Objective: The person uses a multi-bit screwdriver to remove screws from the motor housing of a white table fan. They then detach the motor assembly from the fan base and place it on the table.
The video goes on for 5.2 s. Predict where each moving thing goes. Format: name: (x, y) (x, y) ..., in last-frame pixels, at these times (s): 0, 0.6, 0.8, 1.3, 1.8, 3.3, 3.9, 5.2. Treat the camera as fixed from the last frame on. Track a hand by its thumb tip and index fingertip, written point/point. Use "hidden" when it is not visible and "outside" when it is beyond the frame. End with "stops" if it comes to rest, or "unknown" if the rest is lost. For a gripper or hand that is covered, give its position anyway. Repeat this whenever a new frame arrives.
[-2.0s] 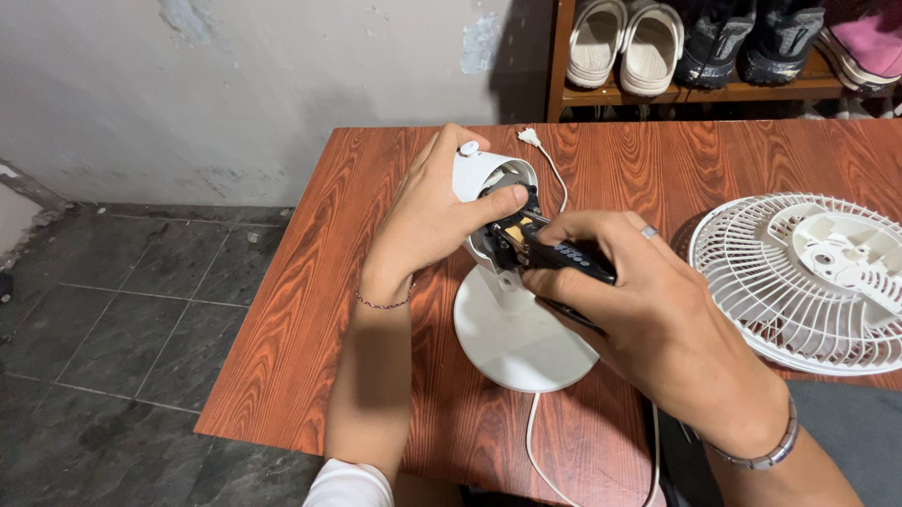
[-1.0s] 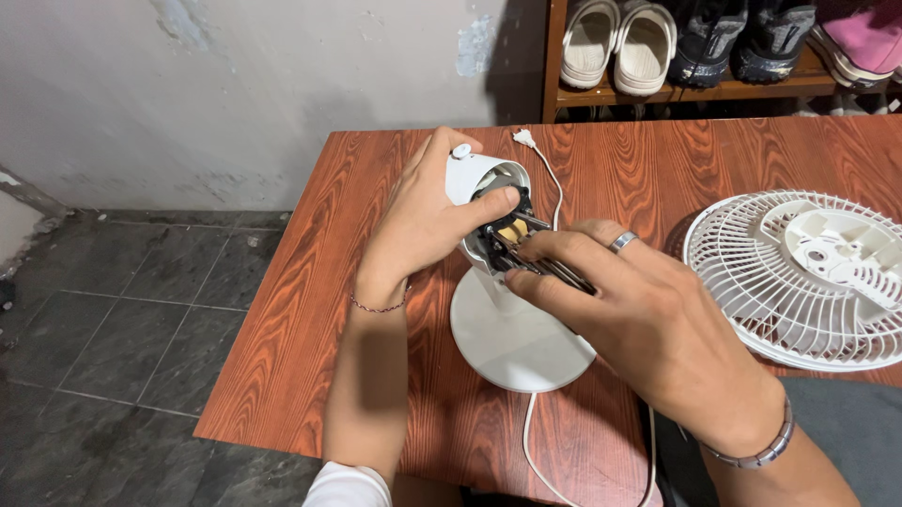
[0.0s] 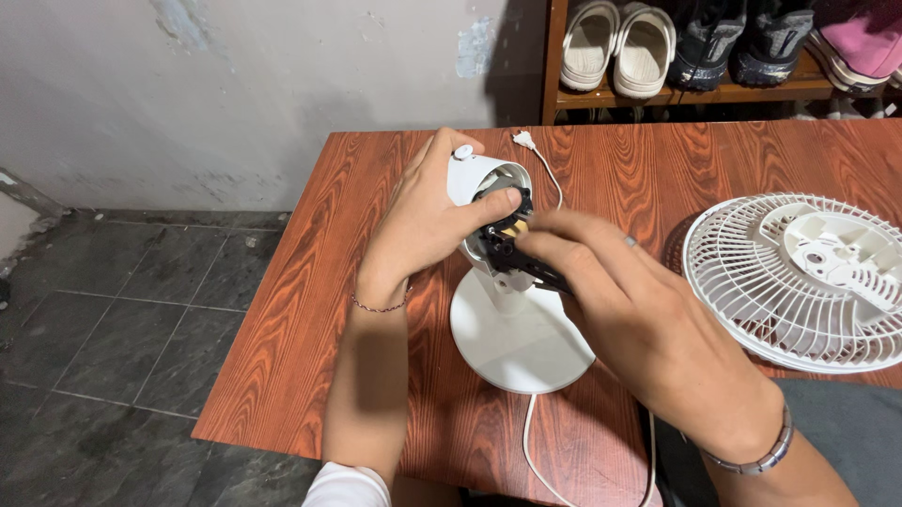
black folding multi-bit screwdriver: (541, 268) (545, 281) (561, 253) (558, 225) (559, 228) (573, 206) (556, 225) (551, 223)
white table fan body: (503, 286) (499, 287) (501, 282) (495, 259) stops
black motor assembly with metal shaft: (503, 228) (499, 229) (503, 228) (489, 204) stops
left hand: (514, 198)/(478, 152) (513, 196)/(470, 155) (508, 193)/(452, 154) (489, 174)/(435, 143) (489, 177)/(445, 149) (487, 175)/(443, 143) stops
right hand: (578, 296)/(533, 237) (551, 309)/(538, 242) (574, 289)/(547, 246) (531, 249)/(562, 179) (550, 257)/(544, 199) (552, 251)/(534, 202) (551, 238)/(556, 198) (555, 237)/(565, 208)

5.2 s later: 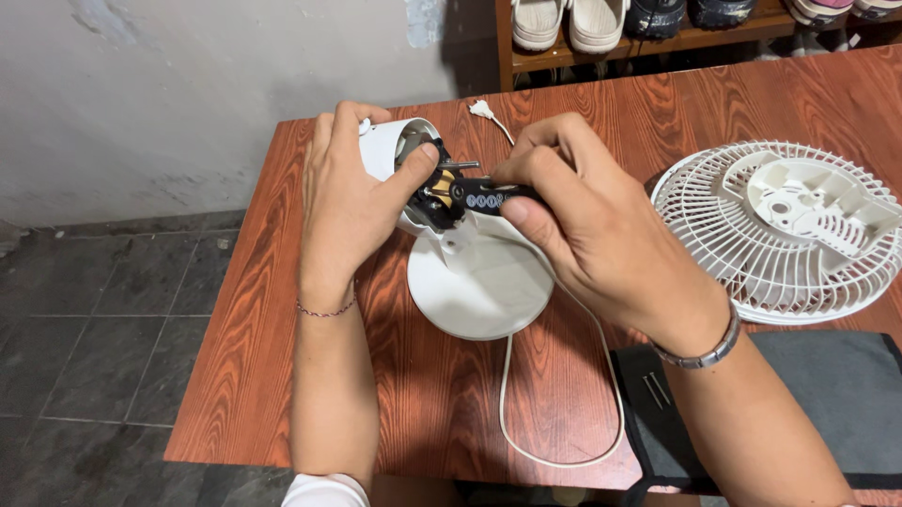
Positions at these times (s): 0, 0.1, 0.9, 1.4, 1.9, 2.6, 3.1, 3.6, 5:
black folding multi-bit screwdriver: (496, 199) (499, 202) (508, 186) (517, 201) (516, 196) (515, 190) (515, 186) (506, 192) (510, 199)
right hand: (502, 213)/(510, 181) (498, 218)/(505, 182) (493, 224)/(485, 144) (513, 229)/(499, 160) (504, 235)/(491, 164) (504, 218)/(539, 178) (513, 225)/(510, 184) (515, 231)/(502, 170) (513, 237)/(491, 160)

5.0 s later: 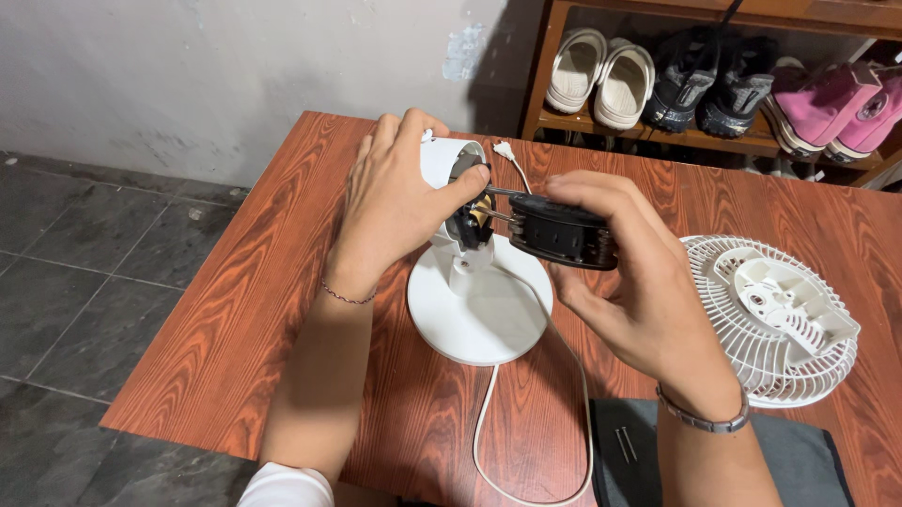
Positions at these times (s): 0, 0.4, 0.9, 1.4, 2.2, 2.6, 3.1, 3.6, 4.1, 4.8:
right hand: (552, 267)/(556, 193) (550, 260)/(546, 206) (546, 250)/(544, 213) (555, 259)/(565, 199) (549, 245)/(549, 215) (555, 275)/(545, 209) (550, 257)/(546, 207) (549, 247)/(546, 208) (552, 267)/(538, 211) (539, 262)/(549, 220)

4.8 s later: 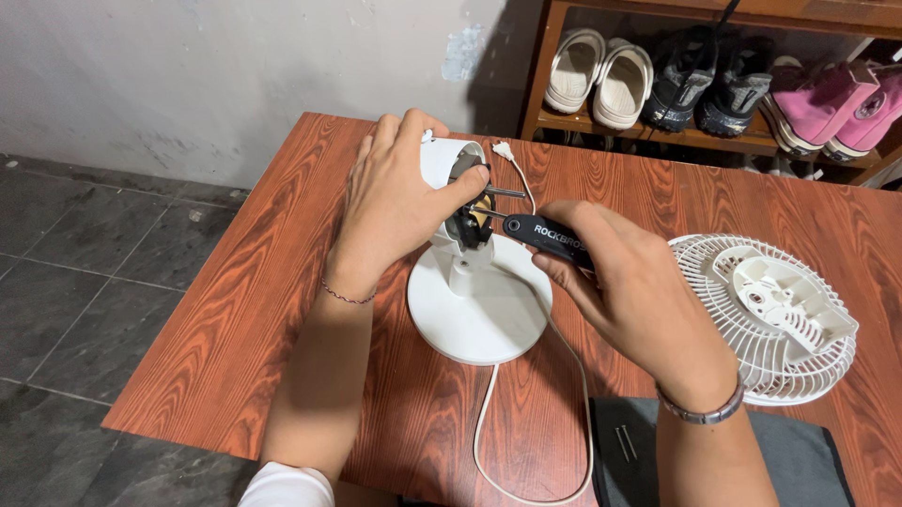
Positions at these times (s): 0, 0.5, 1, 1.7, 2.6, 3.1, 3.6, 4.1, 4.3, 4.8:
right hand: (539, 261)/(549, 218) (538, 280)/(549, 204) (542, 267)/(543, 212) (542, 264)/(543, 223) (554, 282)/(564, 208) (534, 256)/(550, 207) (539, 259)/(544, 206) (552, 267)/(558, 210) (552, 252)/(563, 225) (531, 263)/(537, 205)

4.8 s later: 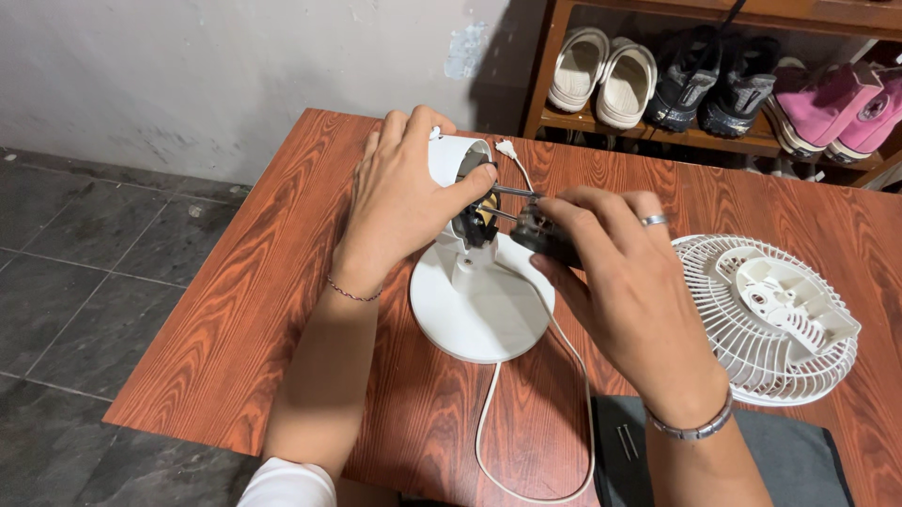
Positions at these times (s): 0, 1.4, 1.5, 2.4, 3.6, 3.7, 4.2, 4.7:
black folding multi-bit screwdriver: (547, 235) (566, 264) (568, 264) hidden hidden hidden hidden hidden
black motor assembly with metal shaft: (479, 206) (486, 207) (486, 206) (477, 217) (475, 222) stops
right hand: (537, 262)/(545, 203) (566, 281)/(587, 271) (560, 283)/(586, 255) (491, 213)/(495, 209) (493, 211)/(497, 209) (492, 211)/(496, 209) (484, 214)/(494, 208) (484, 217)/(490, 209)

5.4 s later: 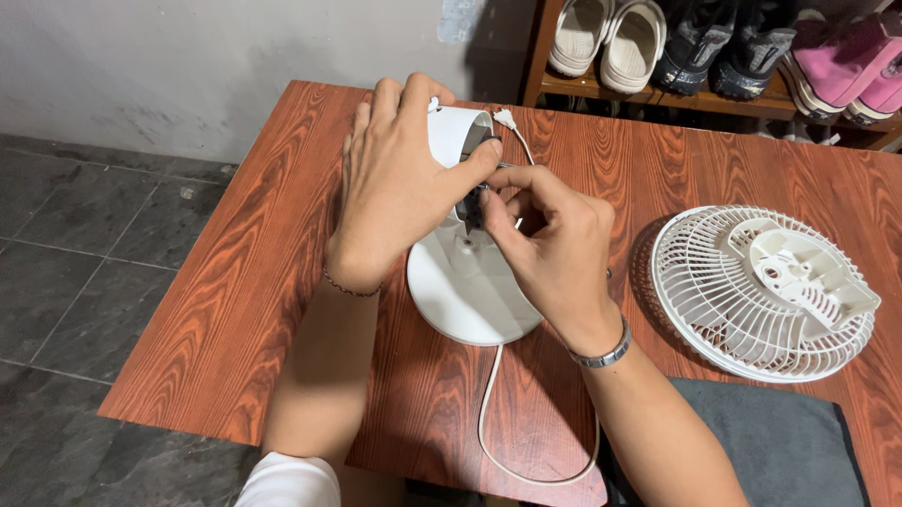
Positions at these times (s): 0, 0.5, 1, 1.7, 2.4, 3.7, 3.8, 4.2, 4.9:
white table fan body: (467, 237) (466, 238) (467, 238) (484, 240) (504, 252) (472, 235) stops
black motor assembly with metal shaft: (474, 199) (473, 198) (482, 183) (491, 182) (500, 194) (499, 163) (500, 164) (503, 165) (508, 165)
long silver screw: (483, 186) (485, 187) (552, 163) (662, 347) (713, 434) (682, 429) stops
left hand: (492, 152)/(443, 103) (491, 150)/(442, 103) (491, 152)/(447, 100) (503, 149)/(482, 90) (498, 176)/(476, 116) (489, 126)/(473, 75) stops
right hand: (488, 194)/(495, 183) (488, 196)/(497, 187) (559, 171)/(575, 171) (685, 266)/(695, 254) (710, 412)/(719, 409) (468, 187)/(513, 120) (471, 186)/(512, 125) (486, 191)/(519, 134) (494, 189)/(526, 139)

